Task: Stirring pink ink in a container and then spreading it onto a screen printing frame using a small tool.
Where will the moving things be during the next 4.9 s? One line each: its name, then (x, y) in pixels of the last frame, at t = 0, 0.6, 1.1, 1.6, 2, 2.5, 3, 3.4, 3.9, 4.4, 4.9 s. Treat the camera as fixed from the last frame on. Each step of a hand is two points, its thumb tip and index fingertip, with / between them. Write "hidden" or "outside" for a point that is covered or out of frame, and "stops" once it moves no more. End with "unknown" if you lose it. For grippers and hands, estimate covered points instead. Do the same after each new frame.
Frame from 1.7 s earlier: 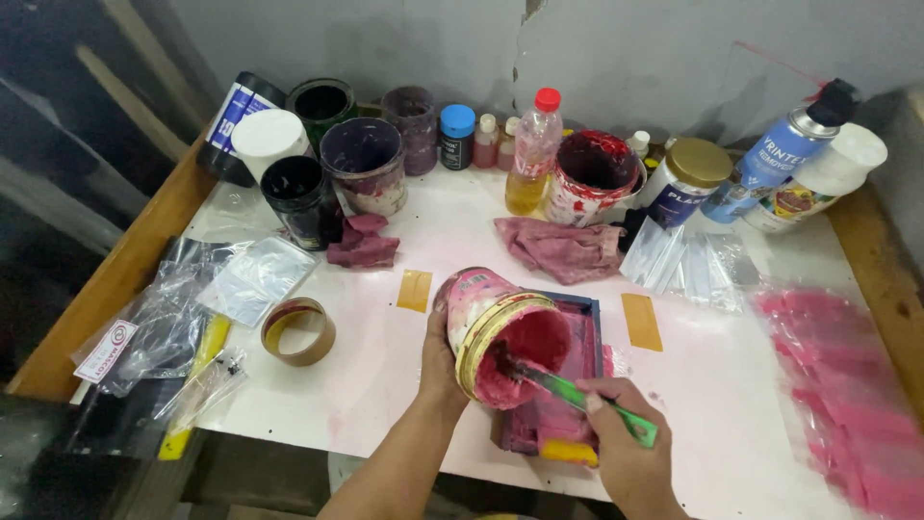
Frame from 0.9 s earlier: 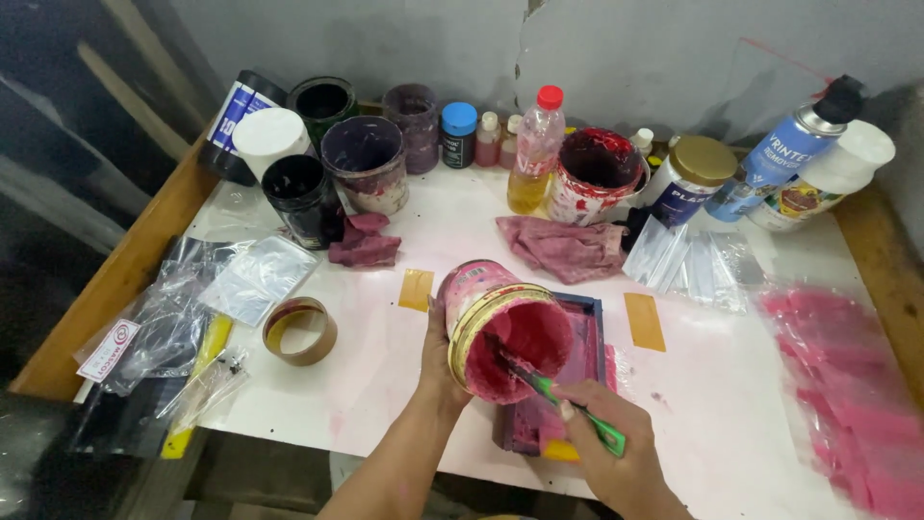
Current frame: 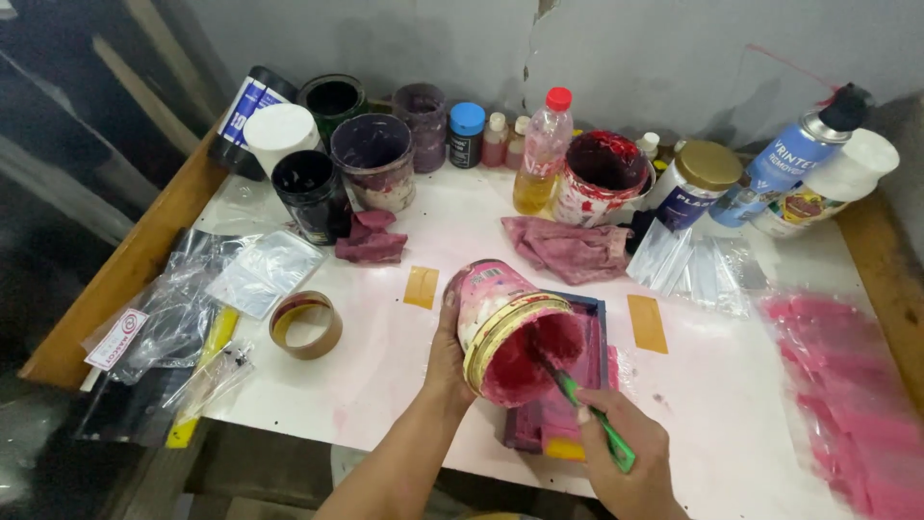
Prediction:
green-handled spatula: (569, 387) (570, 386) (573, 378) (565, 386) (583, 374) (573, 387) (557, 389) (566, 382) (573, 376) (576, 373) (573, 387)
right hand: (585, 414)/(575, 400) (590, 407)/(579, 396) (599, 398)/(585, 386) (596, 398)/(579, 389) (599, 396)/(587, 384) (605, 398)/(589, 389) (579, 404)/(564, 397) (584, 406)/(569, 391) (589, 399)/(578, 390) (590, 399)/(580, 387) (600, 404)/(583, 391)

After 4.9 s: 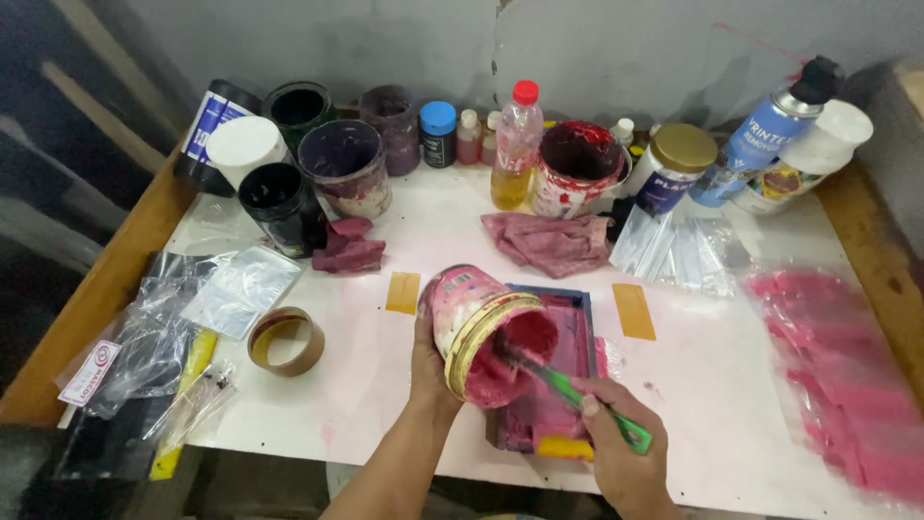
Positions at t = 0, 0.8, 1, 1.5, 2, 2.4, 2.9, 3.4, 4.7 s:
right hand: (588, 400)/(571, 387) (596, 399)/(578, 391) (583, 402)/(568, 395) (580, 405)/(564, 394) (576, 420)/(569, 405) (578, 405)/(566, 395) (589, 416)/(579, 403) (596, 396)/(580, 389) (604, 388)/(584, 384)

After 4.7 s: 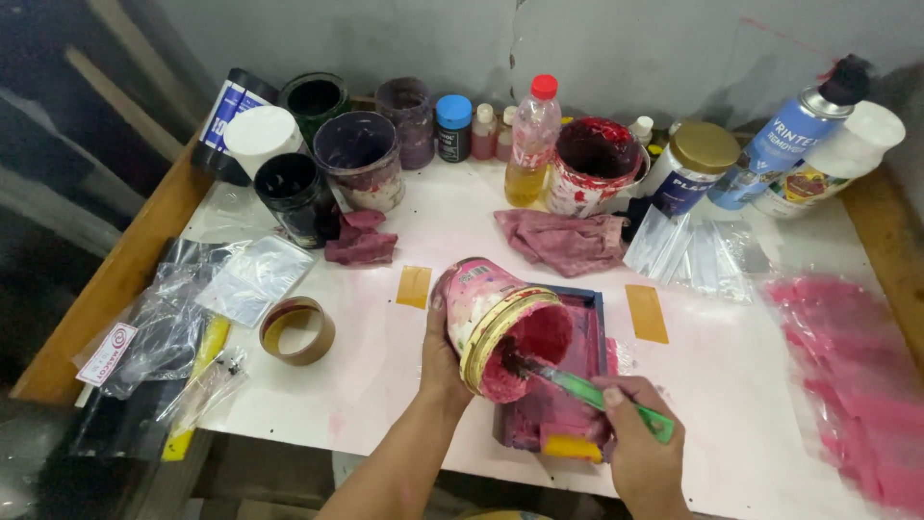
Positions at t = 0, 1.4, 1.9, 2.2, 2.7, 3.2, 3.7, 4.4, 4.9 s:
pink ink tub with yellowish rim: (504, 328) (497, 318) (497, 318) (504, 320) (504, 324) (493, 317) (484, 309) (483, 304) (465, 302)
green-handled spatula: (573, 384) (589, 384) (587, 383) (575, 376) (557, 387) (583, 377) (587, 370) (644, 344) (673, 363)
left hand: (439, 287)/(466, 275) (431, 285)/(442, 268) (433, 284)/(442, 269) (436, 284)/(452, 269) (441, 285)/(471, 273) (427, 285)/(465, 271) (413, 281)/(458, 266) (415, 277)/(456, 262) (392, 284)/(440, 264)
right hand: (612, 392)/(591, 386) (638, 418)/(627, 405) (631, 417)/(616, 400) (620, 395)/(605, 385) (580, 410)/(568, 400) (631, 395)/(614, 385) (642, 408)/(632, 393) (746, 380)/(721, 378) (760, 396)/(741, 388)

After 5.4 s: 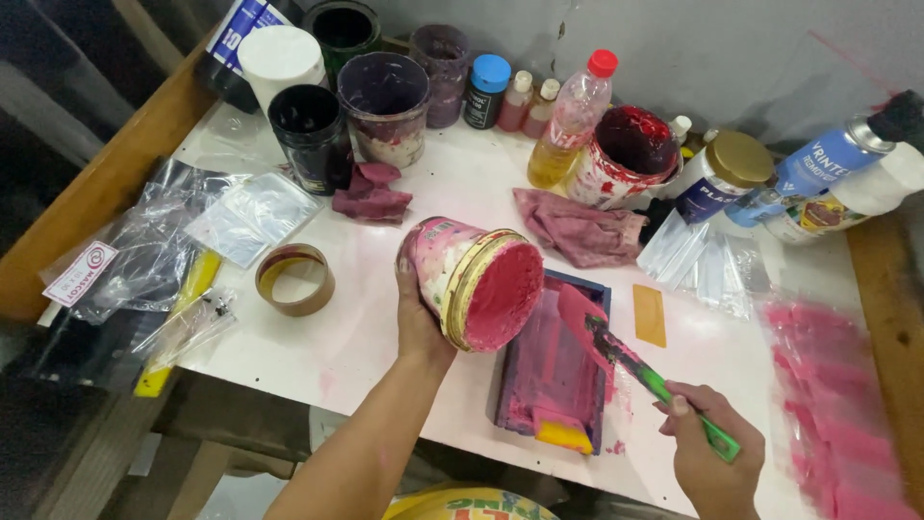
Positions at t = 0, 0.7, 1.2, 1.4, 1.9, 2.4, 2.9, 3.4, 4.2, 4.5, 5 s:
pink ink tub with yellowish rim: (475, 283) (476, 286) (472, 283) (468, 281) (465, 273) (495, 285) (493, 266) (506, 187) (487, 166) stops
green-handled spatula: (637, 368) (623, 367) (618, 367) (620, 368) (695, 361) (566, 318) (553, 313) (563, 218) (537, 144) stops
left hand: (399, 258)/(444, 243) (402, 260)/(430, 244) (398, 260)/(424, 240) (393, 254)/(426, 240) (391, 246)/(436, 230) (426, 248)/(469, 236) (431, 231)/(462, 219) (446, 166)/(446, 187) (459, 244)/(461, 255) (448, 282)/(474, 294) (432, 258)/(409, 229)
right hand: (681, 400)/(667, 388) (656, 404)/(649, 391) (646, 406)/(642, 393) (652, 406)/(646, 391) (791, 432)/(779, 425) (588, 341)/(589, 320) (546, 309)/(532, 285) (529, 232)/(524, 210) (572, 252)/(572, 226) (615, 372)/(611, 346) (672, 409)/(671, 388)

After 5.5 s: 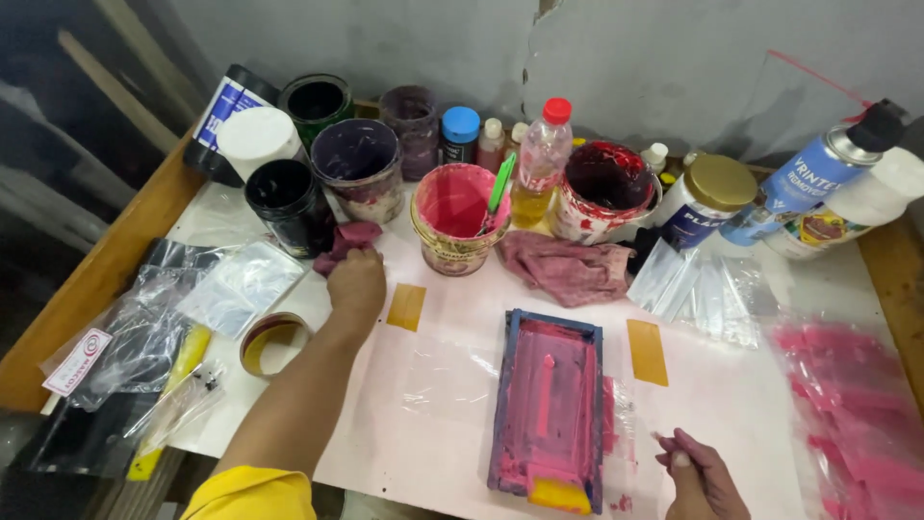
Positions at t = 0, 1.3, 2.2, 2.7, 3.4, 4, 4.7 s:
small yellow squeegee: (559, 494) (559, 452) (590, 458) (604, 474) (582, 486) (583, 492) (551, 346)
left hand: (375, 257)/(368, 260) (527, 490)/(511, 413) (528, 508)/(513, 416) (527, 495)/(516, 411) (513, 507)/(500, 416) (517, 491)/(501, 398) (528, 486)/(507, 401)
right hand: (678, 455)/(677, 431) (571, 462)/(566, 448) (595, 475)/(591, 471) (602, 477)/(597, 476) (589, 488)/(587, 478) (584, 496)/(574, 487) (560, 353)/(563, 348)

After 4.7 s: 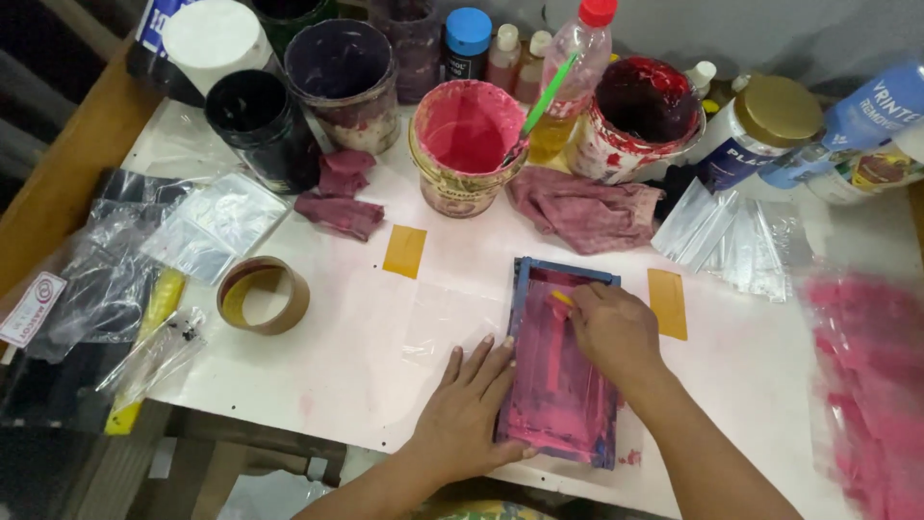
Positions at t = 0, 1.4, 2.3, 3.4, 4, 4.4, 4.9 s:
small yellow squeegee: (563, 300) (562, 295) (560, 307) (560, 292) (543, 407) (569, 294) (550, 312)
right hand: (573, 308)/(577, 303) (572, 293)/(578, 308) (573, 305)/(575, 314) (575, 300)/(575, 302) (556, 418)/(555, 410) (582, 300)/(577, 299) (566, 318)/(565, 321)

